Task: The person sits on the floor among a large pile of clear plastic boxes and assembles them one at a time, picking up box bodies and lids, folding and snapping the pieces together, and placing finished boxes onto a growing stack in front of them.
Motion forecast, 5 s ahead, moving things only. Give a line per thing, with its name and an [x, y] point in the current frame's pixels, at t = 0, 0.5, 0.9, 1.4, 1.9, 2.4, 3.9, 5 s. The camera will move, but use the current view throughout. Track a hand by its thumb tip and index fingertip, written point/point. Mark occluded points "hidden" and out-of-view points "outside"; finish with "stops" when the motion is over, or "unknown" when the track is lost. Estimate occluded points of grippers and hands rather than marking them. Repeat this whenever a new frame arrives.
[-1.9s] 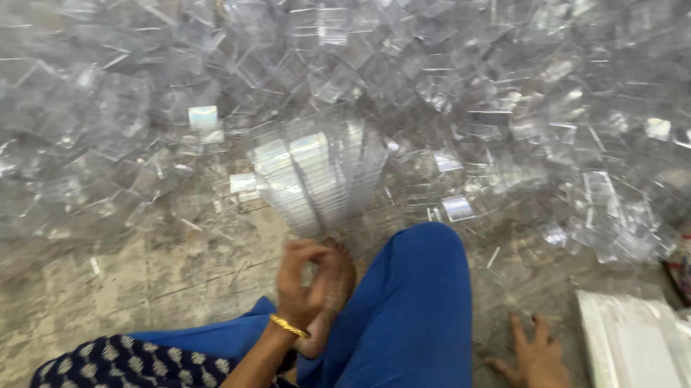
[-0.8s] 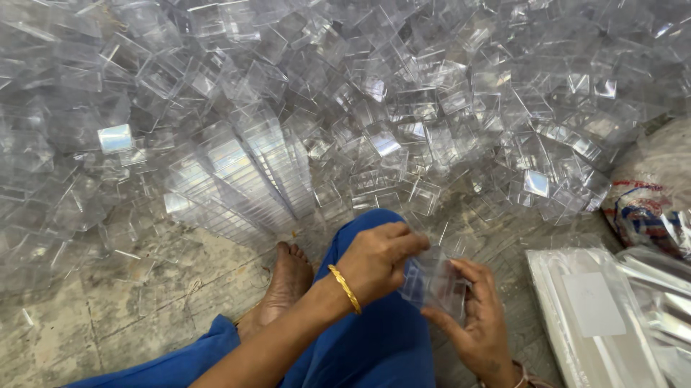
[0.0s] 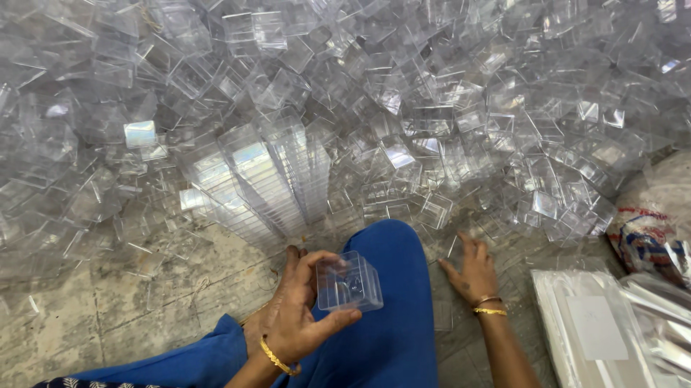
stack of clear plastic boxes: [349, 283] [386, 286] [394, 300] [351, 293] [390, 290] [384, 294] [372, 293] [250, 251]
clear plastic box: [464, 246] [422, 308] hidden hidden hidden hidden hidden hidden
clear plastic box: [435, 210] [435, 210] [435, 210] [439, 206] [442, 300] hidden hidden hidden
left hand: [358, 317]/[335, 256] [393, 326]/[374, 251] [390, 337]/[381, 259] [364, 327]/[335, 257] [392, 330]/[366, 251] [388, 333]/[369, 252] [353, 327]/[318, 251] [263, 265]/[231, 244]
right hand: [440, 262]/[463, 232] [415, 330]/[439, 275] [409, 331]/[442, 271] [452, 235]/[423, 194] [421, 328]/[435, 270] [397, 334]/[412, 274] [401, 329]/[425, 282] [453, 317]/[456, 282]

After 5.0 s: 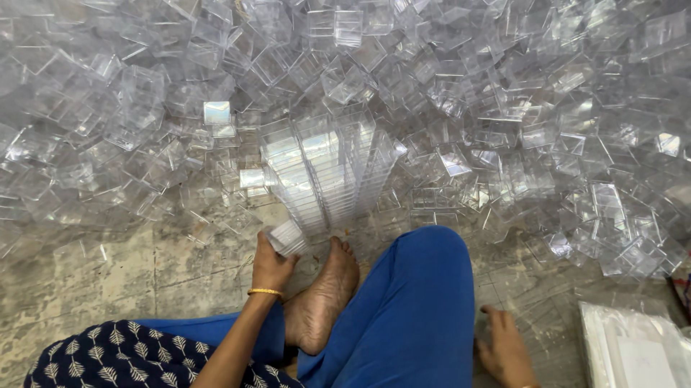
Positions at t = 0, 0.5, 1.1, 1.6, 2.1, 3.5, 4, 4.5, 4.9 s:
clear plastic box: [491, 302] [406, 326] [362, 293] [338, 281] [351, 275] [337, 244] [371, 271] hidden hidden
stack of clear plastic boxes: hidden hidden hidden hidden [465, 212] [487, 252] [429, 297] [407, 296] [372, 301]
left hand: [295, 255]/[269, 229] [406, 369]/[405, 333] [357, 323]/[357, 313] [335, 309]/[337, 300] [349, 302]/[350, 298] [337, 277]/[344, 267] [355, 300]/[363, 295] [376, 330]/[373, 303] [370, 340]/[348, 270]
right hand: [479, 342]/[486, 307] [425, 343]/[410, 326] [402, 207]/[420, 187] [451, 214]/[454, 186] [489, 238]/[525, 228] [501, 247]/[502, 203] [424, 331]/[447, 251] [412, 330]/[440, 245] [383, 342]/[408, 260]

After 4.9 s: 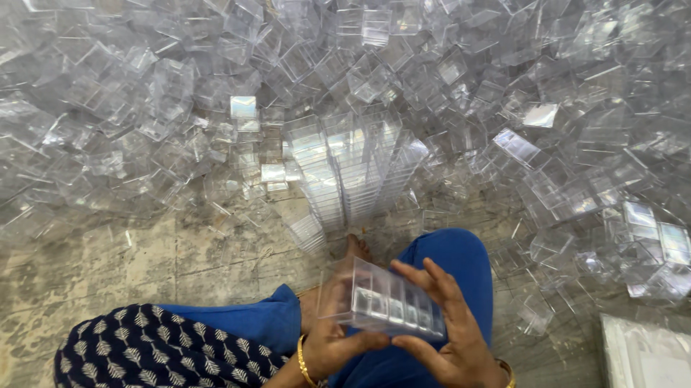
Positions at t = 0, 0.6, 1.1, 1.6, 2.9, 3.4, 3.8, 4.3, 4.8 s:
stack of clear plastic boxes: [389, 302] [287, 209] [293, 211] [297, 208] [274, 169] [274, 169] [274, 169] hidden hidden
stack of clear plastic boxes: hidden hidden hidden hidden [515, 329] [534, 334] [572, 352] [534, 318] [473, 317]
left hand: [382, 340]/[363, 270] [302, 232]/[272, 196] [306, 233]/[277, 194] [309, 236]/[280, 203] [434, 229]/[428, 210] [471, 249]/[467, 231] [483, 326]/[514, 291] [524, 327]/[516, 316] [461, 342]/[465, 326]
right hand: [396, 343]/[425, 263] [422, 334]/[433, 277] [422, 334]/[427, 282] [421, 332]/[425, 282] [484, 331]/[521, 311] [539, 339]/[555, 336] [567, 349]/[592, 339] [527, 350]/[553, 335] [495, 348]/[514, 313]

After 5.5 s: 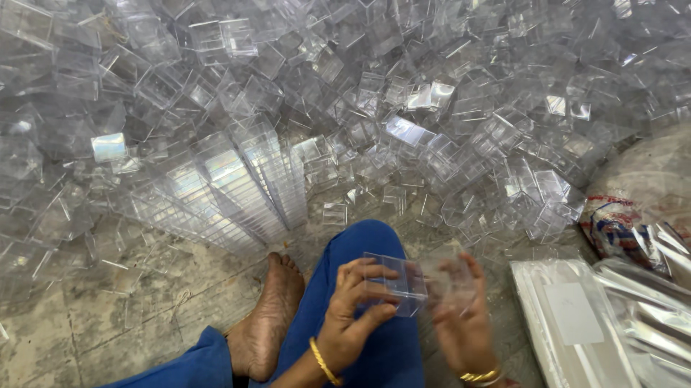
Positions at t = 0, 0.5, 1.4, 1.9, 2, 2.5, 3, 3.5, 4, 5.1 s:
stack of clear plastic boxes: [393, 283] [393, 288] [340, 278] [327, 278] [345, 273] [357, 285] [328, 316] [304, 313] [331, 299] [368, 319]
nested clear plastic boxes: hidden [456, 171] [456, 171] [486, 179] [477, 214] hidden hidden hidden hidden hidden
left hand: [390, 311]/[390, 301] [392, 325]/[389, 307] [349, 311]/[335, 300] [346, 308]/[334, 299] [367, 298]/[353, 289] [362, 317]/[348, 303] [340, 341]/[332, 322] [345, 341]/[298, 249] [362, 348]/[338, 267] [293, 289]/[290, 261]
right hand: [443, 308]/[468, 259] [431, 325]/[454, 269] [432, 207]/[450, 179] [485, 183]/[490, 169] [494, 229]/[475, 205] [399, 310]/[430, 245] [398, 348]/[404, 262] [362, 338]/[373, 279] [393, 309]/[421, 241] [380, 328]/[398, 277]

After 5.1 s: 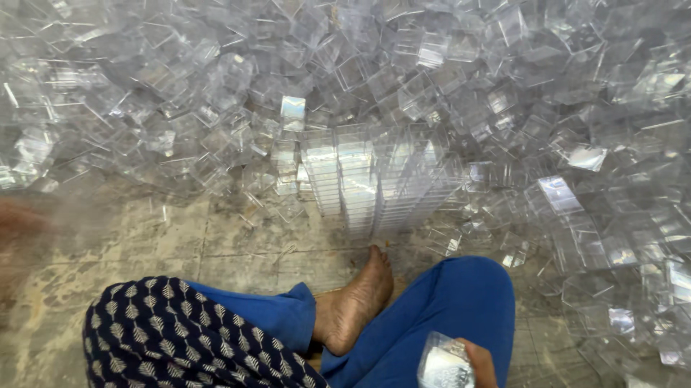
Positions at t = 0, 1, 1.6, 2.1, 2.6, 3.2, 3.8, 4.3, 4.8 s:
stack of clear plastic boxes: [447, 363] [430, 358] [418, 350] [288, 248] [306, 225] stops
stack of clear plastic boxes: hidden hidden hidden hidden [554, 340] [598, 372] [555, 359] [504, 329] [495, 330]
left hand: [365, 292]/[373, 266] [325, 277]/[314, 238] outside/[394, 330] [294, 266]/[284, 247] [315, 280]/[310, 263] [420, 255]/[436, 226] [508, 364]/[525, 338] [448, 368]/[453, 359] [440, 367]/[445, 353]
right hand: [431, 376]/[474, 336] [413, 383]/[454, 322] outside/[450, 324] [511, 313]/[543, 298] [504, 343]/[551, 329] [551, 370]/[613, 367] outside/[540, 346] [656, 366]/outside [544, 301]/[577, 304]

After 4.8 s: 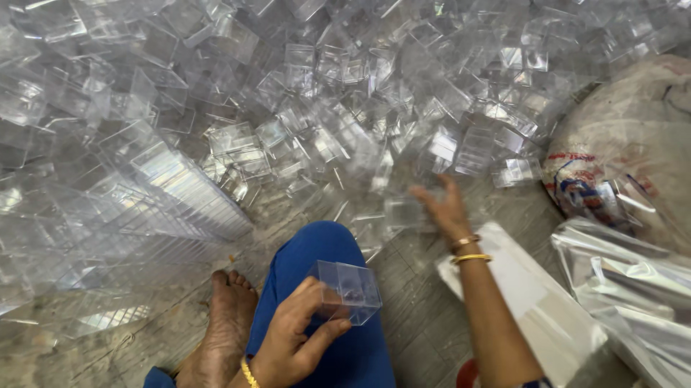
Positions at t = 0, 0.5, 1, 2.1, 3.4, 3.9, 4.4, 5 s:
stack of clear plastic boxes: [345, 292] [298, 276] [377, 294] [180, 329] [155, 350] stops
clear plastic box: hidden [463, 251] [509, 316] hidden hidden hidden hidden hidden
clear plastic box: hidden hidden hidden [415, 251] [419, 267] [330, 256] [343, 261] [374, 277]
clear plastic box: hidden hidden hidden hidden hidden [403, 262] [408, 262] [408, 293]
packet of plastic bags with white label: [524, 302] [507, 317] stops
left hand: [346, 326]/[343, 312] [306, 303]/[302, 287] [379, 317]/[377, 304] [201, 345]/[194, 334] [379, 261]/[378, 252] [322, 284]/[322, 276] [333, 291]/[336, 281] [363, 318]/[373, 309]
right hand: [413, 191]/[438, 176] [444, 264]/[465, 236] [497, 316]/[557, 312] [411, 288]/[433, 233] [419, 293]/[448, 249] [392, 281]/[413, 248] [396, 278]/[423, 235] [392, 317]/[434, 238]

